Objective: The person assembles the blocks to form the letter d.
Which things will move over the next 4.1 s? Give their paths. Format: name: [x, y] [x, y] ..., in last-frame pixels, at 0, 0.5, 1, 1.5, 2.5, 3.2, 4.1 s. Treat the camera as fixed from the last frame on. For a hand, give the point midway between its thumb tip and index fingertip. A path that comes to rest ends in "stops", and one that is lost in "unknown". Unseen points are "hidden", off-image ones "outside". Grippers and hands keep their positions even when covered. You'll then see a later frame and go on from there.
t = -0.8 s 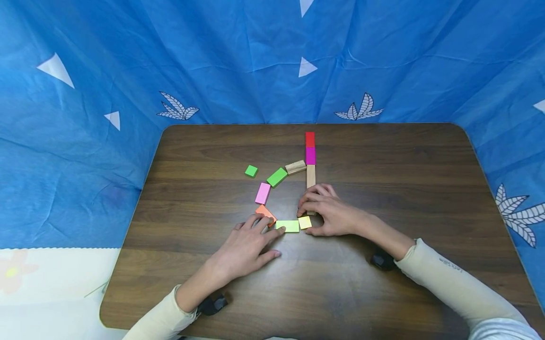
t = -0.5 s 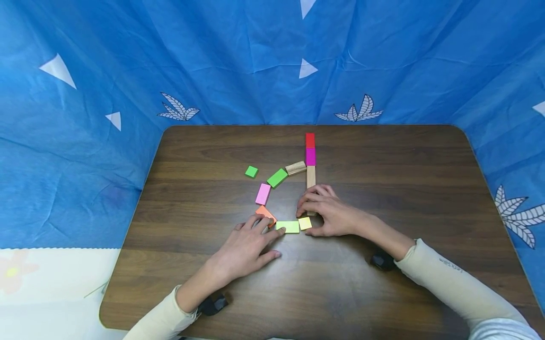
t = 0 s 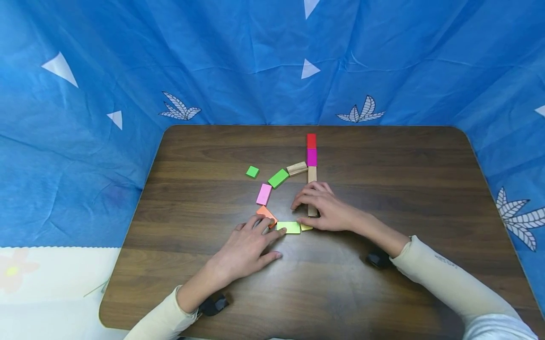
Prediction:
small green cube block: [253, 172] [253, 172] [253, 172] [253, 172] [252, 173] [260, 173] [287, 182]
right hand: [294, 217] [277, 195] [261, 179] [250, 172] [251, 174] [260, 174] [288, 184]

